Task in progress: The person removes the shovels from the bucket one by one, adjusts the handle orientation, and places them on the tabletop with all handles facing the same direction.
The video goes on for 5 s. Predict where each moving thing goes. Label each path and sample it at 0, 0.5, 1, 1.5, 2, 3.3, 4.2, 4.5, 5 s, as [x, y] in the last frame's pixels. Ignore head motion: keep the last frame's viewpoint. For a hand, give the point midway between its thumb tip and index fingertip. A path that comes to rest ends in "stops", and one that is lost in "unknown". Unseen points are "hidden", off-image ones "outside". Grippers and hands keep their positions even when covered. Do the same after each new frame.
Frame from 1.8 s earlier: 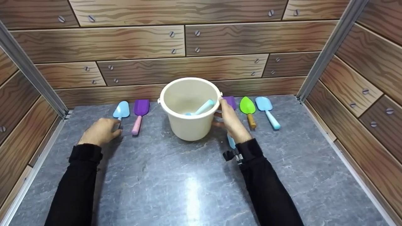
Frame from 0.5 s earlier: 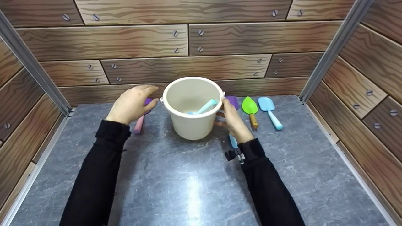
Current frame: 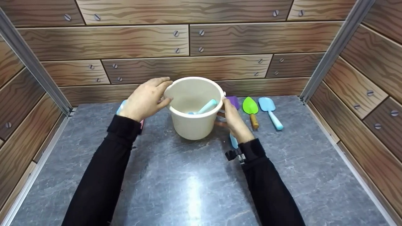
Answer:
light blue toy shovel: [205, 109] [205, 109] [205, 109] [205, 109] [211, 107] hidden [201, 103] [197, 100] [194, 100]
left hand: [180, 95] [194, 96] [203, 100] [213, 106] [216, 111] [215, 116] [204, 111] [200, 107] [197, 106]

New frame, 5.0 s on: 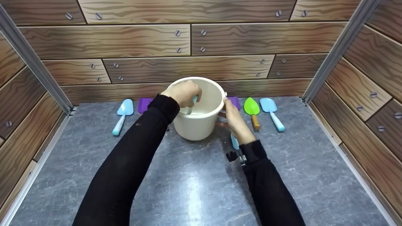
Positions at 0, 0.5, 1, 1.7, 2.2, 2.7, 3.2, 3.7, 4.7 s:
light blue toy shovel: [195, 100] [193, 98] [190, 92] [185, 89] [177, 89] [169, 90] [163, 90] [155, 94] [149, 114]
left hand: [198, 106] [200, 104] [198, 97] [193, 96] [184, 95] [176, 96] [166, 99] [157, 103] [152, 122]

